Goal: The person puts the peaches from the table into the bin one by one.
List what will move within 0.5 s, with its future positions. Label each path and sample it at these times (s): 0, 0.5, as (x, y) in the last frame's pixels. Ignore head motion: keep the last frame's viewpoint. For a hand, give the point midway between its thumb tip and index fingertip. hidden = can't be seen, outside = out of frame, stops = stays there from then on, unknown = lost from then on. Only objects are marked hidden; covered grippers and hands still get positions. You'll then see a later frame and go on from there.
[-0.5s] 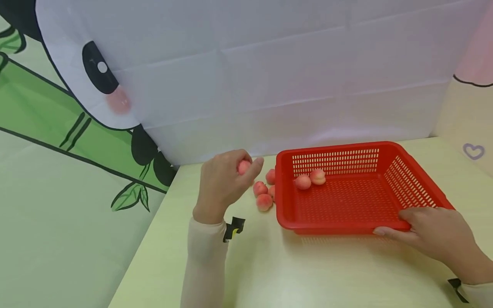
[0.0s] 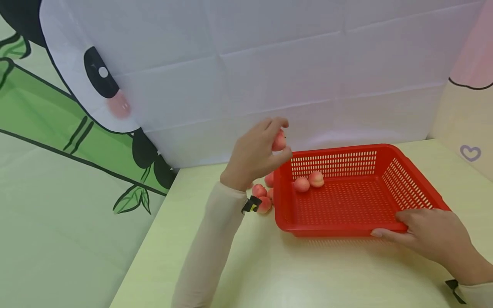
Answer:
pink peach: (278, 141) (314, 141)
left hand: (279, 141) (309, 142)

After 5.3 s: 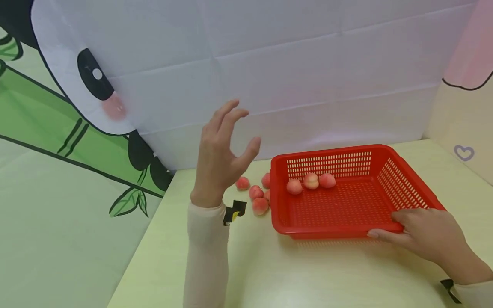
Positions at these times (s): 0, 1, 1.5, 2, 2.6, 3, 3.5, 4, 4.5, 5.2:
pink peach: (243, 184) (243, 184) (243, 184) (243, 184) (240, 188) (238, 190) (237, 179) (236, 171) (235, 169) (241, 165)
left hand: (247, 125) (231, 142) (232, 158) (241, 181) (236, 191) (236, 189) (237, 179) (236, 172) (236, 168) (244, 161)

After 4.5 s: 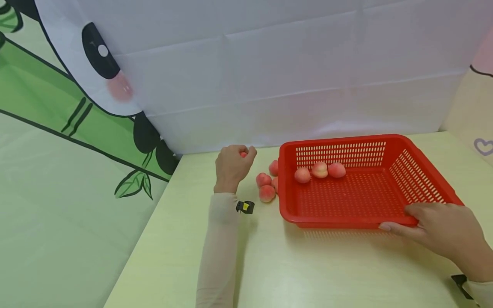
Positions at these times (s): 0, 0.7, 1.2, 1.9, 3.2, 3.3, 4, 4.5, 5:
pink peach: (243, 155) (250, 150) (260, 142) (299, 148) (307, 179) (307, 179) (311, 188) (307, 190) (310, 193)
left hand: (243, 155) (252, 148) (260, 137) (295, 147) (310, 178) (310, 179) (319, 175) stops

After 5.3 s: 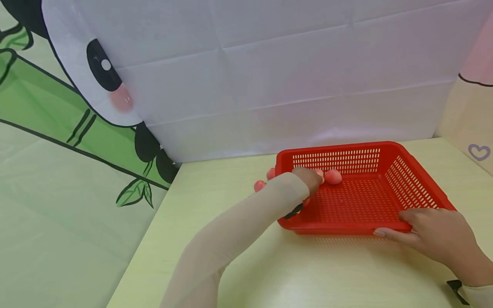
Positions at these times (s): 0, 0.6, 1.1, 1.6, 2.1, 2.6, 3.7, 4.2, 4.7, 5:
left hand: (311, 179) (306, 177) (310, 186) (287, 153) (252, 155) (241, 158) (259, 194) (262, 200) (261, 207) (260, 198)

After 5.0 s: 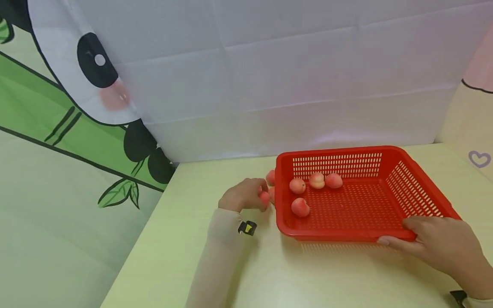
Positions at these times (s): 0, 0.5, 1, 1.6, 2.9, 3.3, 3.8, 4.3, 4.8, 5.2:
pink peach: (264, 198) (241, 172) (246, 165) (256, 168) (327, 155) (337, 154) (333, 173) (327, 180) (321, 197) (319, 200)
left hand: (258, 201) (236, 172) (250, 165) (257, 168) (323, 154) (328, 159) (323, 175) (318, 179) (323, 197) (326, 195)

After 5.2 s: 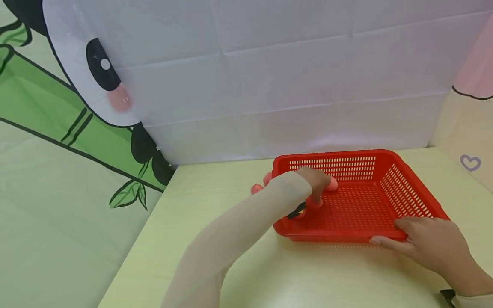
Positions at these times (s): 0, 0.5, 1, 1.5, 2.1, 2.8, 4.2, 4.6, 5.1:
left hand: (321, 196) (318, 199) (319, 202) (323, 200) (305, 162) (254, 143) (256, 182) (262, 188) (258, 190)
right hand: (379, 243) (380, 243) (380, 243) (379, 243) (379, 243) (379, 231) stops

